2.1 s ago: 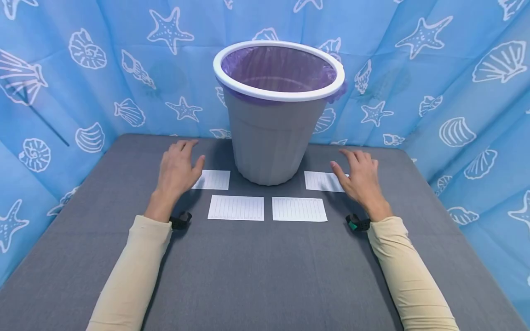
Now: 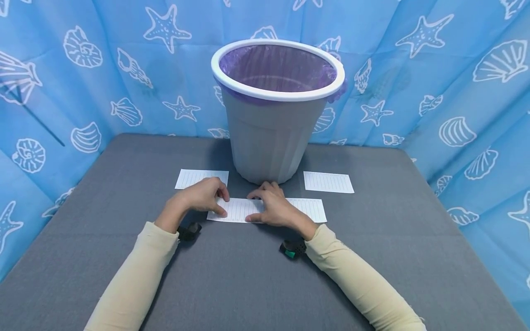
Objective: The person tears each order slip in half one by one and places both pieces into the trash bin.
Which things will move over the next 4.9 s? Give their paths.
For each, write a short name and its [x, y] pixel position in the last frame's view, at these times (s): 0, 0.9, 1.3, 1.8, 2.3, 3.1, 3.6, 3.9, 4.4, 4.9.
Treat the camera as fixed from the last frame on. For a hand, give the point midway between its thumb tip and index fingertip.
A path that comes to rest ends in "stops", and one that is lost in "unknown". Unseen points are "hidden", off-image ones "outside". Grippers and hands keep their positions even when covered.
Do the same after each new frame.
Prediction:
white lined order slip: [237, 211] [239, 204] [245, 195] [250, 190] [258, 185] [273, 176] [271, 179] [269, 180] [263, 172] [261, 174]
left hand: [232, 209] [239, 194] [246, 184] [251, 180] [258, 174] [276, 161] [276, 165] [274, 163] [264, 154] [264, 157]
right hand: [252, 209] [259, 199] [262, 190] [266, 186] [271, 179] [282, 161] [280, 165] [280, 165] [289, 156] [290, 156]

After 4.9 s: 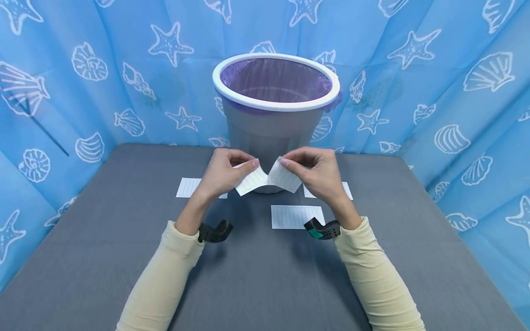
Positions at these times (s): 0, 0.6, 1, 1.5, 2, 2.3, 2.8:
white lined order slip: [261, 179] [261, 180] [259, 177] [243, 180] [202, 148] [172, 88] [220, 14]
left hand: [263, 163] [262, 163] [259, 163] [252, 159] [210, 124] [181, 60] unknown
right hand: [289, 162] [288, 163] [291, 160] [299, 155] [345, 128] [381, 73] [348, 8]

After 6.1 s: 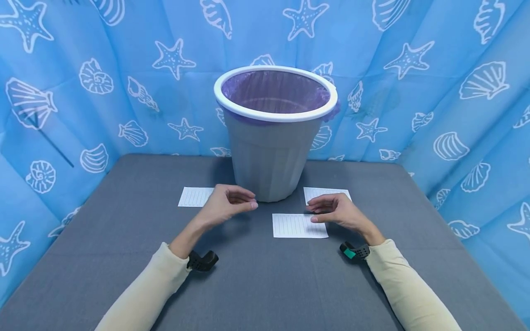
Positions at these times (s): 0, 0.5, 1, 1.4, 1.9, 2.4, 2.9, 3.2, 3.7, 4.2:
white lined order slip: [300, 225] [300, 225] [299, 226] [298, 226] [297, 227] [297, 226] [295, 222] [288, 206] [271, 189] [268, 194]
left hand: [259, 202] [279, 219] [289, 215] [291, 219] [292, 227] [291, 226] [289, 215] [284, 197] [266, 180] [270, 182]
right hand: [316, 212] [314, 219] [311, 222] [308, 225] [308, 226] [308, 222] [305, 213] [301, 198] [285, 182] [281, 186]

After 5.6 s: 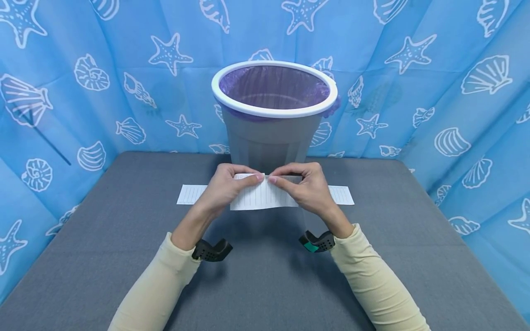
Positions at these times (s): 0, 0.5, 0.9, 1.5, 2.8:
white lined order slip: [265, 193] [263, 190] [246, 182] [243, 190] [179, 61]
left hand: [268, 177] [261, 173] [252, 168] [256, 171] [187, 39]
right hand: [277, 179] [282, 174] [290, 167] [293, 166] [382, 61]

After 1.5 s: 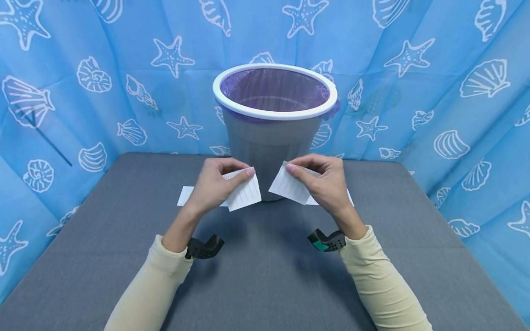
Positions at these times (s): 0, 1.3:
white lined order slip: [244, 191] [182, 63]
left hand: [257, 173] [190, 42]
right hand: [294, 168] [381, 64]

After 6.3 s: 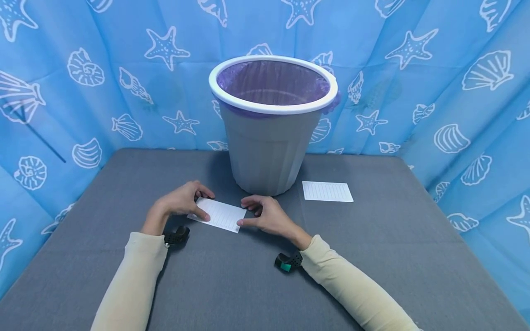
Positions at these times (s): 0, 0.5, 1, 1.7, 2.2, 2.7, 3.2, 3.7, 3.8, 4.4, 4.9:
white lined order slip: [218, 214] [227, 223] [235, 220] [262, 191] [261, 187] [267, 188] [268, 191] [265, 191] [265, 191] [264, 189] [246, 188]
left hand: [218, 209] [230, 219] [240, 210] [262, 184] [268, 174] [272, 174] [271, 177] [269, 175] [268, 174] [264, 173] [259, 170]
right hand: [245, 213] [243, 225] [252, 217] [275, 183] [279, 178] [276, 176] [277, 177] [275, 176] [275, 176] [282, 169] [295, 162]

